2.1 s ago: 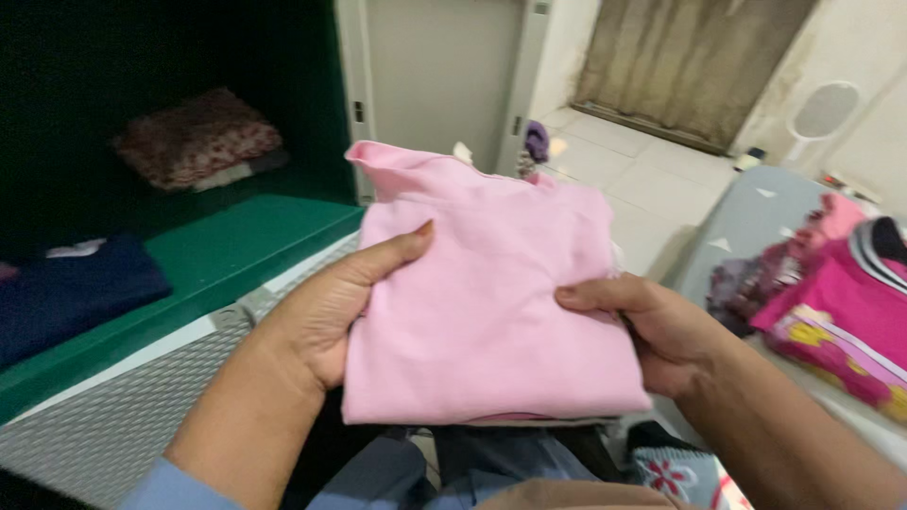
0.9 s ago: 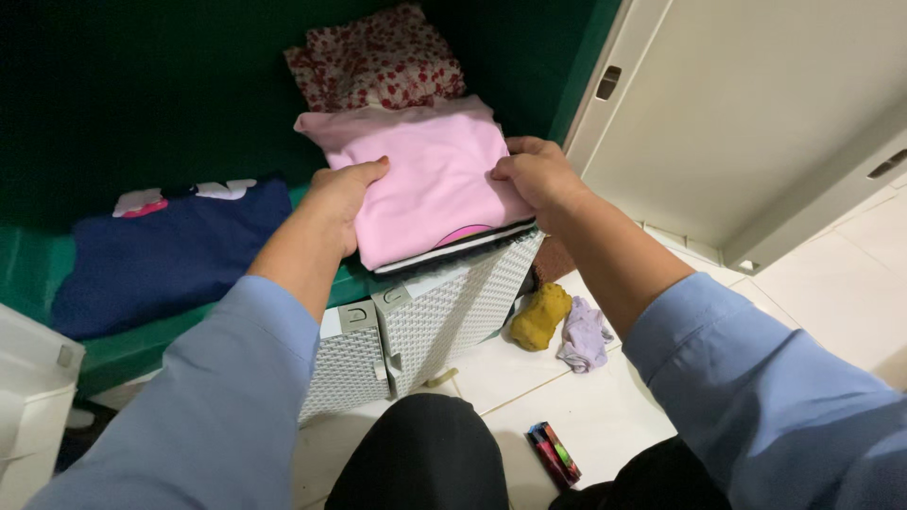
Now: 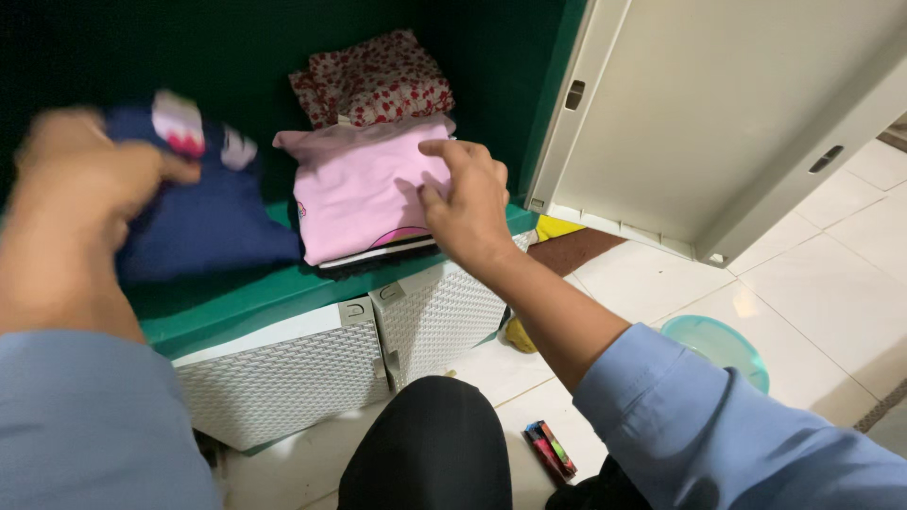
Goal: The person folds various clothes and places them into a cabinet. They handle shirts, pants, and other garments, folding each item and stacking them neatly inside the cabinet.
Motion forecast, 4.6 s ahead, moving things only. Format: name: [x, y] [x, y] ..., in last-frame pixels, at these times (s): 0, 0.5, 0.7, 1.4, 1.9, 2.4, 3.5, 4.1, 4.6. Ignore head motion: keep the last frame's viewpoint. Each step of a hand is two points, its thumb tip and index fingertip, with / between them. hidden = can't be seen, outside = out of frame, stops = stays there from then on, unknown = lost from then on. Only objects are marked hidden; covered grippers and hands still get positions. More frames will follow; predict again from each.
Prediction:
folded clothes stack with light pink top: [371, 194] [371, 194] [371, 194] [396, 221] [418, 214] stops
folded navy shirt: [191, 198] [383, 179] [383, 177] [387, 149] [452, 185] stops
folded clothes stack with blue cartoon-print top: outside outside outside outside outside outside outside outside [513, 225]
left hand: [192, 175]/[140, 148] [345, 180]/[297, 138] [347, 174]/[279, 178] [351, 154]/[351, 139] [391, 179]/[323, 141] outside outside outside [431, 192]/[452, 209]
right hand: [426, 190]/[424, 148] [431, 178]/[449, 152] [436, 185]/[461, 159] [448, 155]/[449, 115] [714, 303]/[698, 275] outside outside outside [766, 212]/[605, 229]

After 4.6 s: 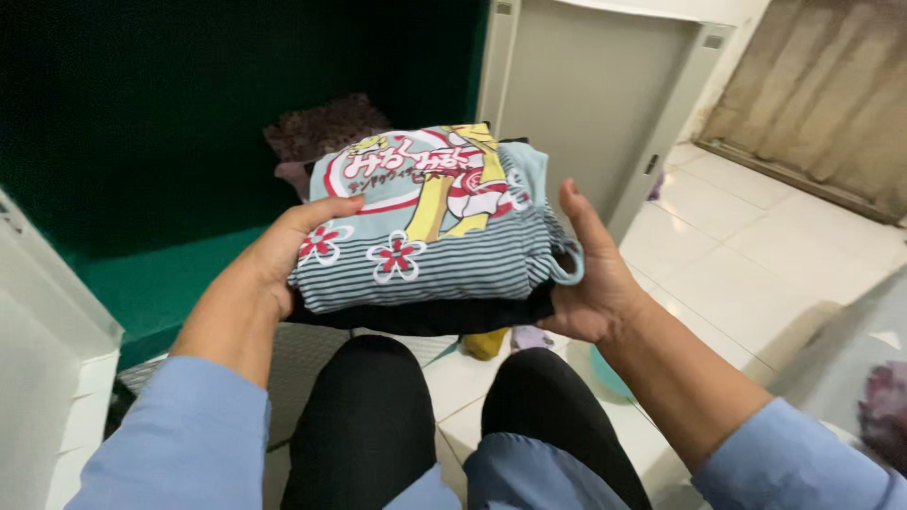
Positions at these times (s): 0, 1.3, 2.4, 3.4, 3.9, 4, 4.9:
folded navy shirt: [346, 203] [346, 203] [346, 203] [346, 203] [346, 203] [346, 203] [167, 150]
folded clothes stack with blue cartoon-print top: [425, 224] [308, 117] hidden [315, 105] stops
hot pink shirt with striped collar: hidden hidden outside [825, 324] [336, 138] [338, 122] [336, 139]
left hand: [357, 201]/[380, 218] [259, 115]/[246, 126] outside [656, 223]/[672, 238] [281, 128]/[306, 126] [250, 109]/[294, 106] [161, 163]/[139, 148]
right hand: [566, 185]/[485, 216] [423, 168]/[412, 155] outside [805, 298]/[765, 280] [394, 115]/[374, 124] [393, 92]/[367, 102] [393, 129]/[371, 127]

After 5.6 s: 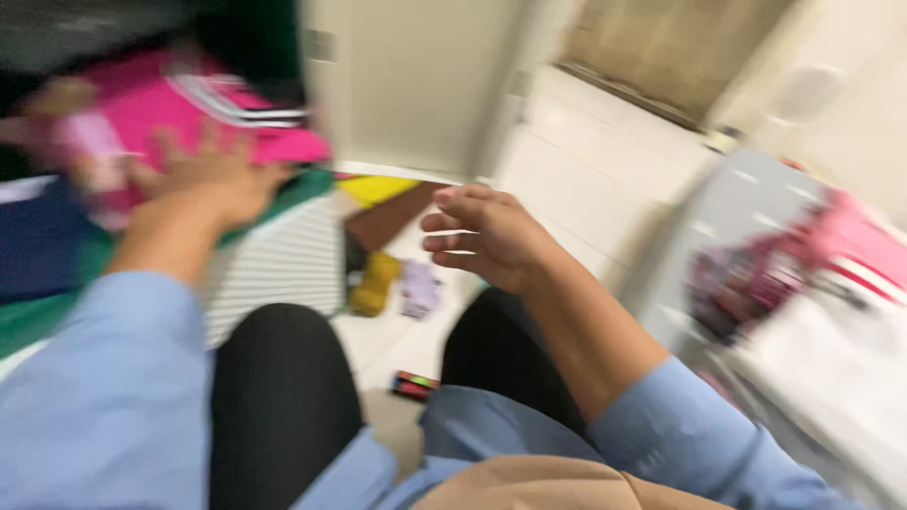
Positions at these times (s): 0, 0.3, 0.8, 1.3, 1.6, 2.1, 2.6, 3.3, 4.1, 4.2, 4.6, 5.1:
white shirt with red stripes: [829, 382] [829, 382] outside [825, 379] [824, 399] [503, 244] [247, 232] [97, 236] outside outside outside outside
left hand: [283, 164]/[244, 123] [529, 207]/[522, 193] [824, 342]/[824, 382] [818, 270]/[876, 297] [836, 290]/[886, 308] [261, 71]/[370, 137] [126, 100]/[165, 122] [53, 231]/[71, 242] outside outside [69, 232]/[26, 215] [380, 148]/[381, 120]
right hand: [447, 198]/[442, 202] [774, 331]/[811, 303] outside outside outside/[882, 323] [567, 163]/[520, 165] [326, 145]/[265, 146] [211, 174]/[132, 148] outside [22, 165]/outside [252, 247]/[229, 238] [822, 328]/[806, 312]

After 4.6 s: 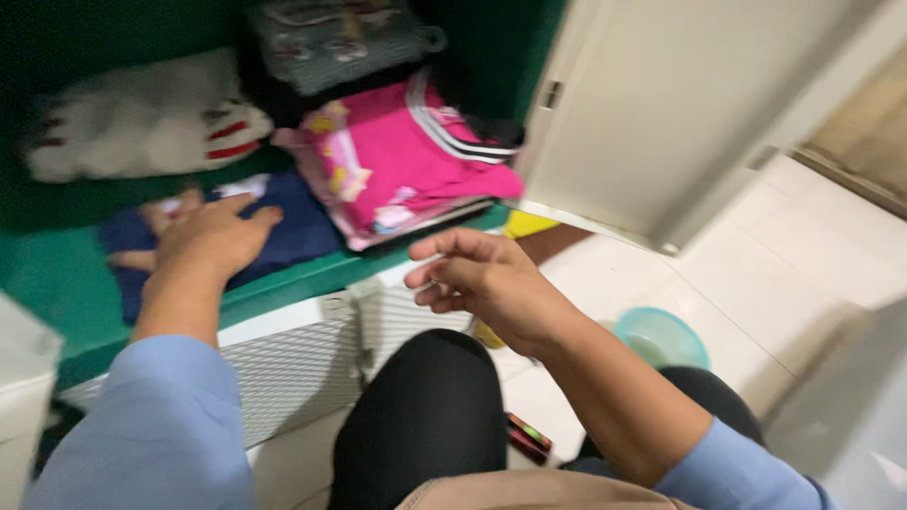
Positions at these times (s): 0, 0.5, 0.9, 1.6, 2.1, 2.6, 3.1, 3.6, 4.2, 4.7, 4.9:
purple and white striped shirt: outside outside outside outside [658, 379] [174, 165] [103, 74] [99, 89] hidden hidden hidden
left hand: [277, 214]/[248, 192] [590, 197]/[606, 172] outside outside [496, 224]/[536, 241] [54, 122]/[43, 95] [180, 118]/[138, 83] [228, 126]/[163, 77] [622, 247]/[625, 222] outside outside
right hand: [438, 268]/[417, 254] outside outside outside [724, 328]/[694, 299] [284, 148]/[248, 83] [235, 109]/[220, 76] [313, 165]/[293, 149] [702, 371]/[691, 342] outside outside

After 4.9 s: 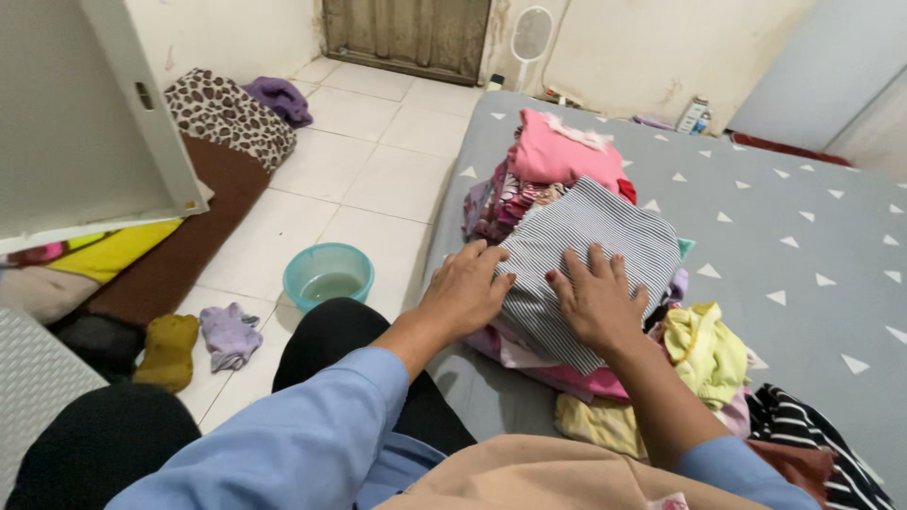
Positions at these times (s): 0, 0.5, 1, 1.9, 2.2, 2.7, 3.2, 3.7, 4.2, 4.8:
pinstriped and mint green garment: [588, 269] [581, 268] [584, 268] [456, 206] [184, 290] outside hidden hidden hidden hidden
left hand: [509, 279]/[503, 256] [529, 271]/[497, 258] [526, 246]/[516, 243] [391, 206]/[399, 188] [91, 282]/[113, 233] outside unknown
right hand: [552, 277]/[567, 248] [592, 272]/[646, 252] [620, 263]/[624, 263] [627, 176]/[535, 189] [299, 255]/[286, 256] outside outside outside outside outside

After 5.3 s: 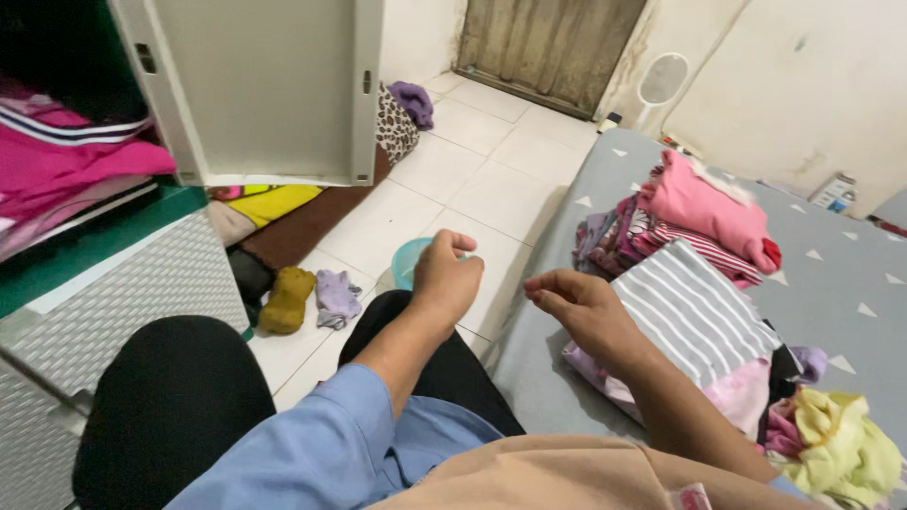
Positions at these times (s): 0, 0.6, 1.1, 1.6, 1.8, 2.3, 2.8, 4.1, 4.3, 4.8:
grey striped and pale pink folded clothes: [687, 315] [687, 315] [682, 297] [689, 309] [693, 286] [518, 271] [303, 221] outside outside hidden
left hand: [475, 263]/[467, 247] [535, 306]/[533, 298] [553, 323]/[553, 316] [543, 322]/[546, 320] [552, 320]/[553, 320] [443, 202]/[532, 222] [193, 174]/[264, 145] outside outside [299, 177]/[271, 156]
right hand: [538, 299]/[529, 289] [633, 327]/[651, 288] [690, 307]/[681, 300] [630, 354]/[653, 296] [681, 303]/[695, 284] [572, 334]/[550, 265] [386, 208]/[369, 209] [10, 209]/[22, 192] [102, 208]/[105, 189] [398, 242]/[392, 234]

